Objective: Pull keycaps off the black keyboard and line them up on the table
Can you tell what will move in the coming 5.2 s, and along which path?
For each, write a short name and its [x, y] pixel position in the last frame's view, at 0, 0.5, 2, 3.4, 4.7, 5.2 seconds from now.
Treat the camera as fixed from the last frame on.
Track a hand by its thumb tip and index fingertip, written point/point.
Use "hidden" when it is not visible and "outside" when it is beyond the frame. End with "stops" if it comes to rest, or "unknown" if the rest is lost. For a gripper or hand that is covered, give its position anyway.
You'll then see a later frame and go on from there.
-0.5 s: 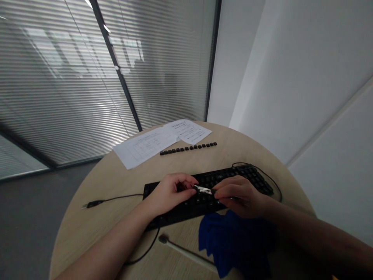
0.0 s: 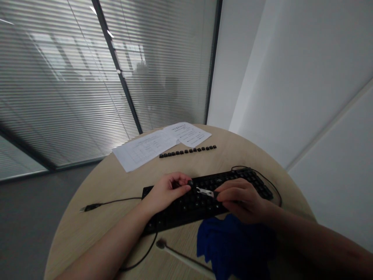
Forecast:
wire keycap puller with black handle: [216, 195] [230, 187] [235, 174] hidden [240, 162] [241, 162]
black keycap: [191, 183] [193, 182] [221, 171] [218, 146] stops
left hand: [190, 188]/[191, 184] [194, 186]/[194, 178] [196, 191]/[197, 181] [179, 187]/[181, 189] [187, 188]/[191, 181] [187, 189]/[191, 182]
right hand: [226, 205]/[221, 206] [224, 183]/[217, 183] [221, 175]/[223, 171] [221, 147]/[219, 144] [238, 151]/[239, 160] [237, 151]/[240, 160]

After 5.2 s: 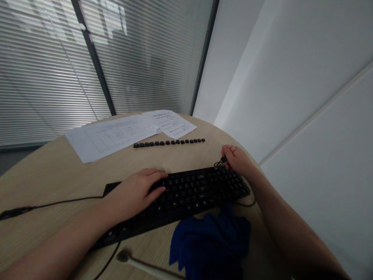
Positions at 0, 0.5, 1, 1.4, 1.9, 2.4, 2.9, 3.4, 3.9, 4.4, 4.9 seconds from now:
wire keycap puller with black handle: [224, 159] [223, 159] [222, 158] [222, 158] [222, 159] [221, 159] [223, 158] [223, 160] [232, 150] [204, 179] [192, 197]
black keycap: hidden hidden hidden hidden [217, 170] [217, 170] [217, 170] [218, 171] [218, 159] [188, 177] [174, 194]
left hand: [163, 187]/[169, 179] [164, 186]/[169, 178] [164, 186]/[169, 178] [164, 187]/[169, 178] [164, 186]/[168, 178] [163, 186]/[168, 178] [162, 186]/[167, 178] [163, 186]/[167, 178] [163, 186]/[167, 178] [168, 187]/[173, 176] [175, 200]/[176, 196]
right hand: [222, 147]/[223, 157] [222, 147]/[223, 157] [218, 151]/[219, 158] [219, 151]/[220, 158] [219, 152]/[221, 159] [214, 162]/[218, 167] [213, 162]/[217, 166] [214, 164]/[219, 168] [222, 149]/[226, 156] [207, 179]/[202, 186] [197, 206]/[187, 209]

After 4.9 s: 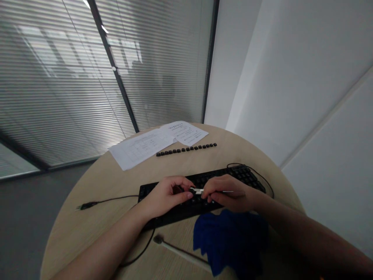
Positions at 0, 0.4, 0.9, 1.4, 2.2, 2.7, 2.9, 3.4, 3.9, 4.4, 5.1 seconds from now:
wire keycap puller with black handle: [207, 191] [203, 191] [203, 189] [211, 174] [228, 154] [234, 148] [233, 144] hidden hidden hidden [253, 158]
black keycap: [192, 190] [190, 189] [190, 187] [185, 177] [197, 193] [227, 147] [227, 146] [220, 144] [220, 143] [219, 143] [219, 146]
left hand: [193, 195]/[194, 192] [191, 193]/[190, 191] [190, 189]/[188, 189] [187, 182]/[187, 178] [199, 198]/[200, 196] [174, 173]/[176, 177] [171, 172]/[173, 177] [171, 170]/[171, 176] [170, 169]/[170, 174] [167, 168]/[167, 173] [156, 177]/[147, 188]
right hand: [212, 198]/[203, 201] [210, 201]/[201, 201] [211, 198]/[202, 199] [218, 185]/[205, 182] [202, 198]/[196, 191] [227, 148]/[226, 145] [228, 147]/[227, 146] [221, 145]/[220, 143] [221, 145]/[219, 142] [221, 143]/[220, 141] [268, 139]/[248, 152]

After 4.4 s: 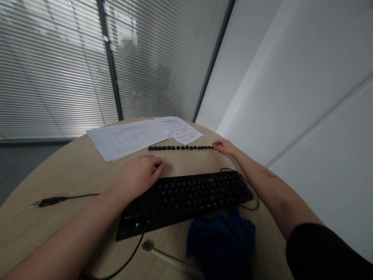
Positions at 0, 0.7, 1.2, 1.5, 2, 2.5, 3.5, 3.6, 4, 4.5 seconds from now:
wire keycap puller with black handle: hidden [251, 166] [230, 159] [225, 166] [193, 183] [157, 179] [151, 184] [151, 186] [150, 184] [153, 184]
left hand: [164, 165]/[161, 170] [148, 173]/[134, 185] [158, 177]/[147, 187] [154, 174]/[142, 182] [158, 173]/[142, 180] [148, 188]/[140, 191] [146, 191]/[145, 191] stops
right hand: [214, 147]/[213, 145] [268, 150]/[246, 159] [232, 159]/[229, 157] [227, 162]/[224, 163] [191, 178]/[191, 181] [151, 178]/[152, 186] [146, 190]/[149, 195] [145, 191]/[148, 195] [144, 191]/[146, 196] [149, 189]/[149, 194]

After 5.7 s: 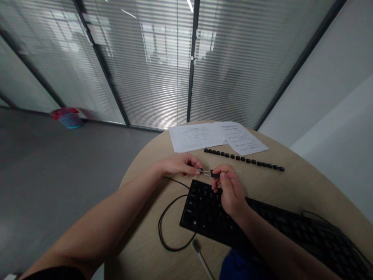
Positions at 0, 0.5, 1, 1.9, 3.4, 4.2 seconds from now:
wire keycap puller with black handle: [215, 174] [227, 168] [230, 164] [229, 165] stops
black keycap: [200, 170] [193, 154] [192, 150] [191, 153] [195, 149] [196, 151]
left hand: [200, 176]/[201, 175] [194, 160]/[194, 156] [190, 154]/[192, 151] [193, 157]/[191, 153] [195, 152]/[196, 149] [195, 154]/[197, 150]
right hand: [221, 172]/[213, 174] [233, 166]/[226, 167] [236, 160]/[230, 163] [235, 159]/[230, 163] [232, 158]/[226, 162] [232, 159]/[226, 163]

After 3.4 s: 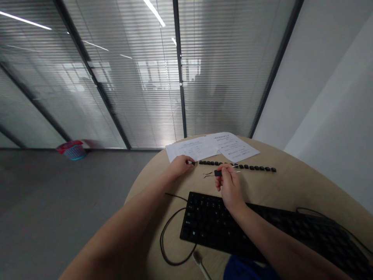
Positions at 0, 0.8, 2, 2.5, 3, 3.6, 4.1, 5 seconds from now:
wire keycap puller with black handle: [219, 173] [218, 174] [207, 189] [206, 189] [200, 195] [210, 184] [209, 182] [218, 183]
black keycap: hidden hidden [197, 197] [197, 197] [197, 197] [199, 191] [196, 186] [195, 174]
left hand: [192, 166]/[194, 163] [193, 167]/[194, 164] [194, 190]/[196, 191] [196, 197]/[197, 197] [196, 197]/[195, 198] [196, 196]/[196, 197] [196, 190]/[201, 189] [195, 179]/[193, 172]
right hand: [221, 167]/[218, 171] [221, 167]/[218, 172] [205, 186]/[206, 194] [201, 187]/[204, 196] [196, 198]/[199, 203] [212, 175]/[211, 185] [213, 177]/[208, 181] [209, 179]/[204, 174]

